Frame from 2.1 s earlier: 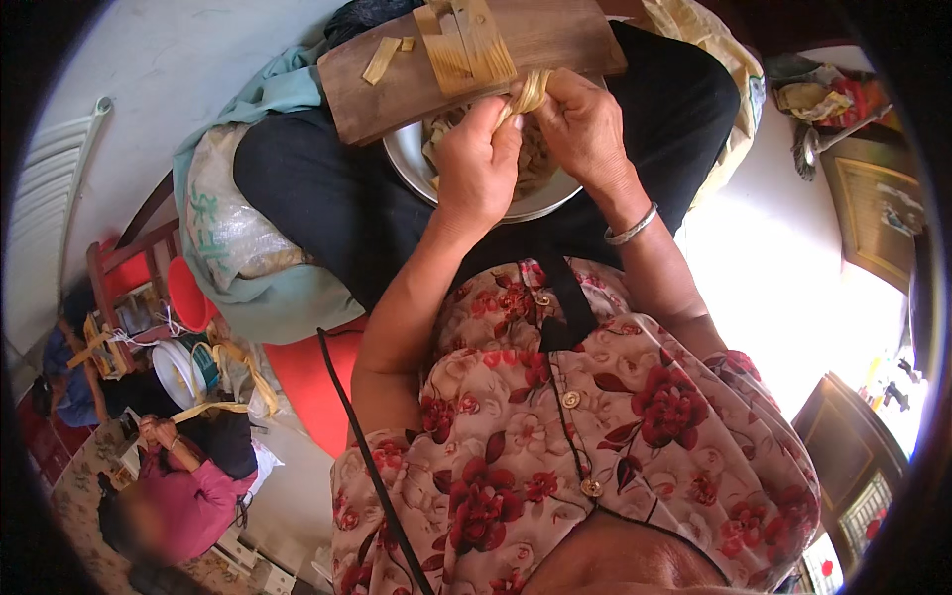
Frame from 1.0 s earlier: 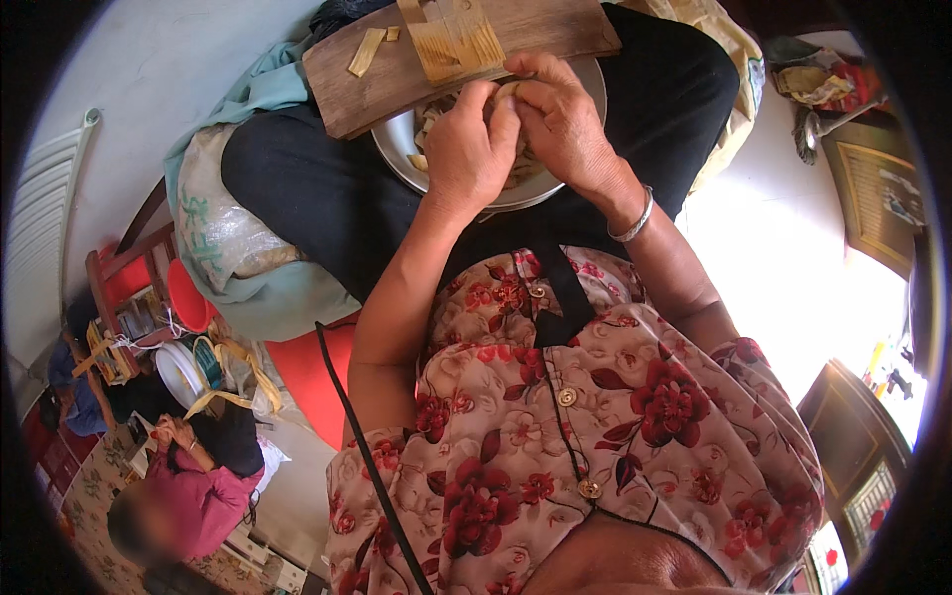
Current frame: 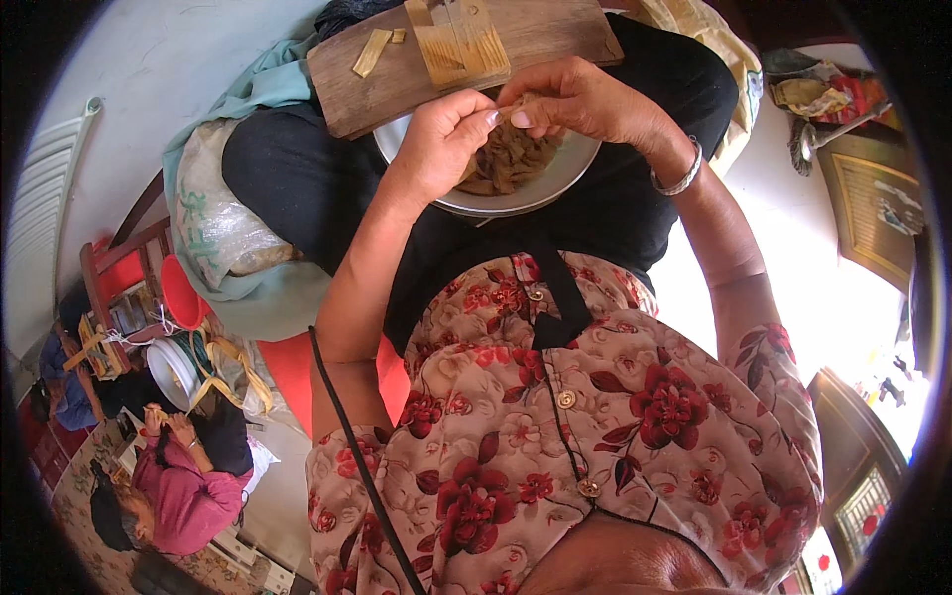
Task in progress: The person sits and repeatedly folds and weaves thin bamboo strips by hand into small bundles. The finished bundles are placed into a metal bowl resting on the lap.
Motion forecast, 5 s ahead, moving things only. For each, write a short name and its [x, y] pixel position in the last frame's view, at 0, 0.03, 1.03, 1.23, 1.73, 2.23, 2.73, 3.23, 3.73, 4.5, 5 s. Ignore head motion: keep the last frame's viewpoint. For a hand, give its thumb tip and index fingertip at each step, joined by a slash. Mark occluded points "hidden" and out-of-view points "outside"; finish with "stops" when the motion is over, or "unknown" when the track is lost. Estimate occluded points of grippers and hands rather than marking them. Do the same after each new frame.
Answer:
long pale yellow strip: [504, 110] [504, 109] [442, 68] [480, 146] [530, 61] [521, 114] [516, 91] [501, 124] [515, 134] [460, 47] [457, 85]
left hand: [496, 115]/[498, 122] [496, 113]/[500, 121] [428, 64]/[424, 66] [492, 81]/[504, 94] [525, 90]/[542, 96] [504, 124]/[508, 101] [514, 94]/[509, 107] [478, 134]/[470, 131] [498, 137]/[498, 157] [433, 49]/[440, 48] [445, 72]/[450, 76]
right hand: [511, 116]/[501, 105] [512, 115]/[502, 109] [514, 54]/[515, 38] [487, 69]/[484, 58] [515, 53]/[499, 44] [508, 110]/[502, 127] [522, 105]/[520, 96] [537, 68]/[526, 40] [534, 121]/[520, 119] [493, 40]/[490, 39] [479, 66]/[486, 59]

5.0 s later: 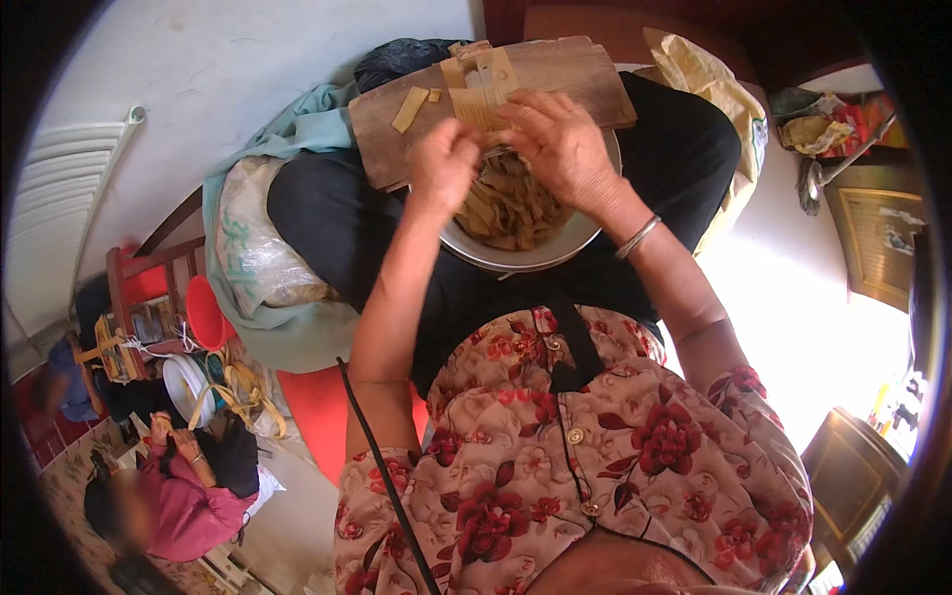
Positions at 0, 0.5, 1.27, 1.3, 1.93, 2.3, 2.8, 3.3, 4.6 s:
long pale yellow strip: [488, 146] [578, 325] [539, 190] [539, 190] [526, 190] [527, 176] [521, 151] [506, 124] [536, 271]
left hand: [477, 132]/[482, 136] [563, 223]/[571, 237] [527, 202]/[529, 178] [530, 202]/[531, 176] [503, 208]/[512, 220] [506, 192]/[504, 184] [492, 153]/[494, 154] [486, 123]/[491, 123] [545, 203]/[535, 218]
right hand: [509, 131]/[515, 123] [567, 353]/[540, 334] [531, 188]/[519, 198] [533, 187]/[518, 194] [535, 170]/[531, 163] [543, 153]/[535, 132] [558, 148]/[557, 155] [528, 114]/[523, 117] [552, 292]/[550, 290]

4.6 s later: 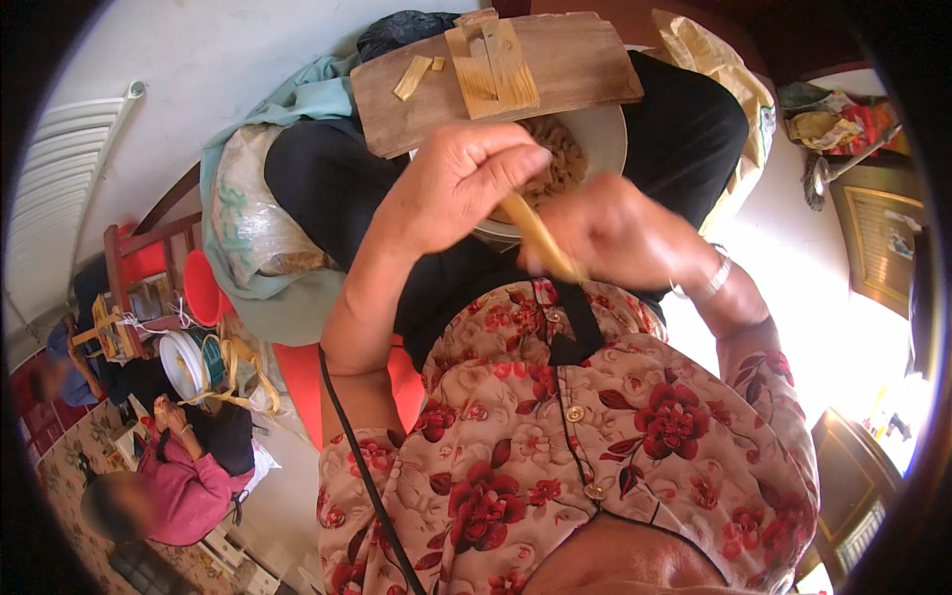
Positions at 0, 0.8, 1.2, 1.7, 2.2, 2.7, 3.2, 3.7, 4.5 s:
long pale yellow strip: [535, 235] [537, 115] [538, 127] [540, 146] [535, 143] [510, 163] [526, 138] [496, 74] [507, 130]
left hand: [545, 164]/[535, 182] [543, 145]/[548, 143] [543, 157]/[551, 154] [519, 160]/[525, 143] [533, 151]/[530, 136] [496, 182]/[494, 182] [522, 142]/[510, 140] [474, 82]/[477, 78] [520, 123]/[529, 126]
right hand: [551, 257]/[550, 256] [538, 116]/[547, 121] [539, 125]/[537, 124] [532, 144]/[531, 159] [527, 154]/[520, 151] [575, 97]/[567, 92] [536, 132]/[530, 132] [535, 59]/[531, 56] [503, 106]/[513, 102]

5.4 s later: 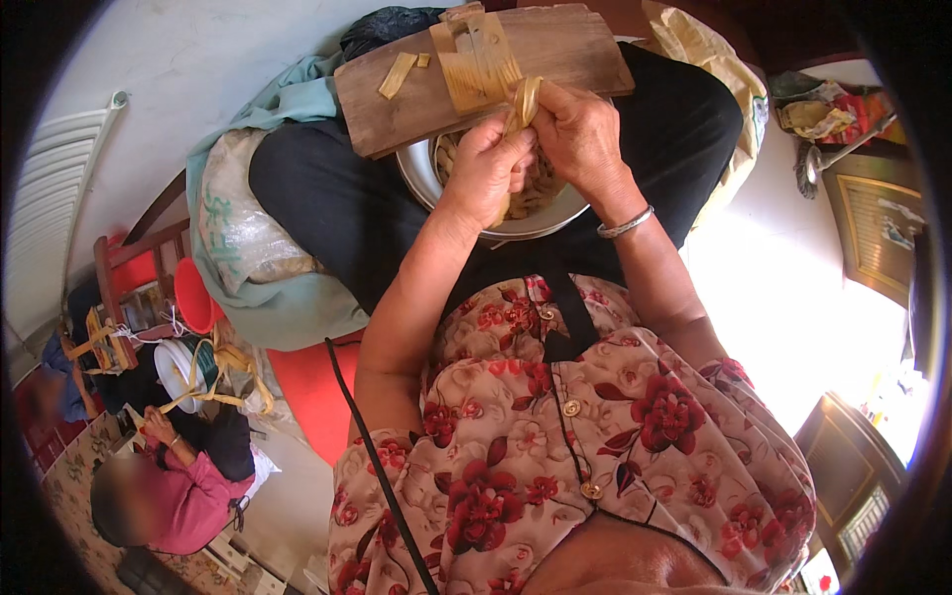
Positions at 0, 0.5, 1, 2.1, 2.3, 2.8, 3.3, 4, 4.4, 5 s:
long pale yellow strip: [525, 104] [532, 148] [516, 139] [485, 79] [486, 68] [494, 116] [538, 136] [526, 171] [517, 139] [520, 152]
left hand: [531, 132]/[532, 123] [531, 163]/[526, 139] [499, 145]/[505, 154] [459, 81]/[467, 80] [463, 68]/[464, 70] [491, 102]/[497, 113] [536, 164]/[544, 146] [523, 186]/[524, 153] [516, 146]/[513, 149] [502, 167]/[497, 162]
right hand: [524, 105]/[524, 94] [528, 144]/[510, 155] [524, 138]/[523, 133] [513, 69]/[507, 69] [513, 60]/[510, 61] [497, 99]/[501, 95] [521, 149]/[503, 128] [525, 166]/[503, 176] [528, 146]/[526, 139] [537, 150]/[546, 150]

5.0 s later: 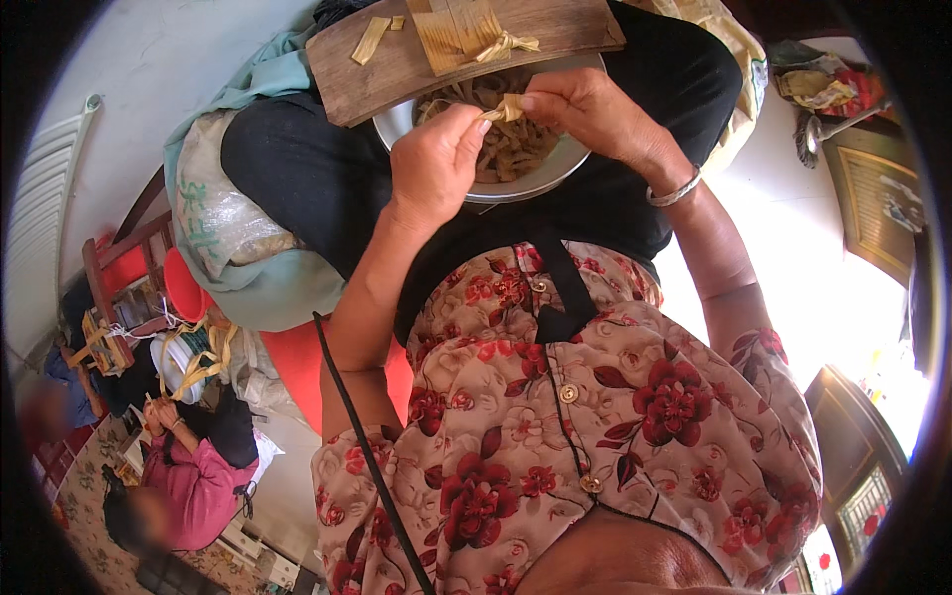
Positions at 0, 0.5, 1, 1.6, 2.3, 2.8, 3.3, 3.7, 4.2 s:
long pale yellow strip: [503, 110] [500, 103] [472, 47] [415, 45] [520, 123] [497, 49] [505, 111] [502, 93] [489, 116]
left hand: [484, 127]/[478, 122] [491, 106]/[492, 122] [449, 51]/[461, 57] [409, 42]/[409, 46] [464, 62]/[482, 56] [506, 85]/[510, 76] [494, 125]/[493, 100] [504, 99]/[491, 102] [474, 134]/[471, 122]
right hand: [521, 107]/[532, 108] [509, 109]/[505, 93] [505, 31]/[491, 32] [515, 44]/[514, 36] [493, 129]/[471, 140] [502, 60]/[494, 43] [496, 105]/[480, 125] [500, 107]/[492, 98] [538, 69]/[525, 56]

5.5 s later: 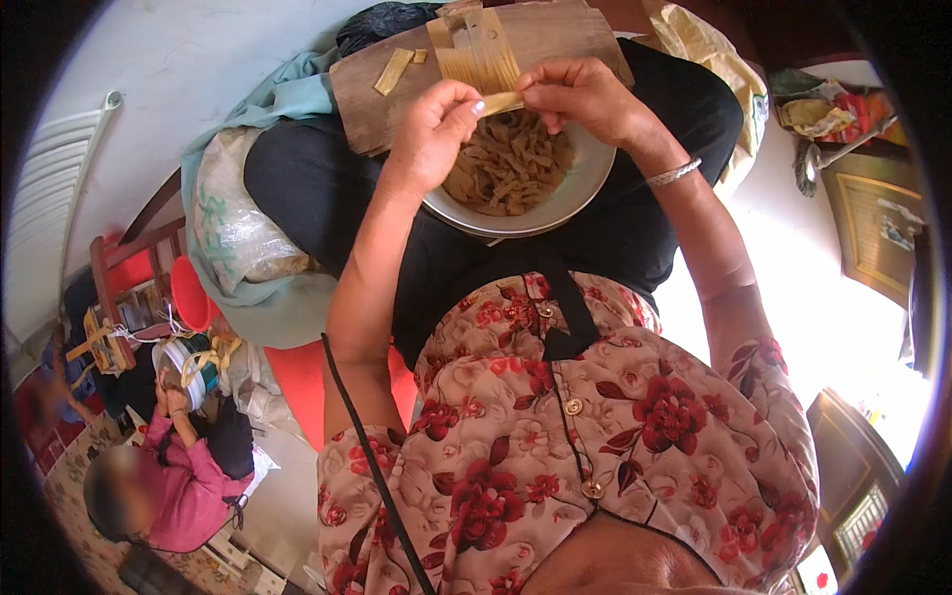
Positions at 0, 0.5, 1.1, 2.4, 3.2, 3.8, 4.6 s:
long pale yellow strip: [501, 103] [470, 77] [516, 139] [534, 150] [529, 146] [521, 146] [526, 164]
left hand: [479, 106]/[479, 109] [449, 67]/[454, 73] [503, 129]/[529, 148] [517, 157]/[520, 138] [513, 150]/[529, 155] [509, 156]/[517, 160] [516, 162]/[523, 150]
right hand: [524, 97]/[513, 95] [506, 71]/[502, 67] [511, 86]/[515, 79] [523, 140]/[509, 161] [531, 146]/[524, 137] [511, 158]/[494, 131] [528, 161]/[512, 161]

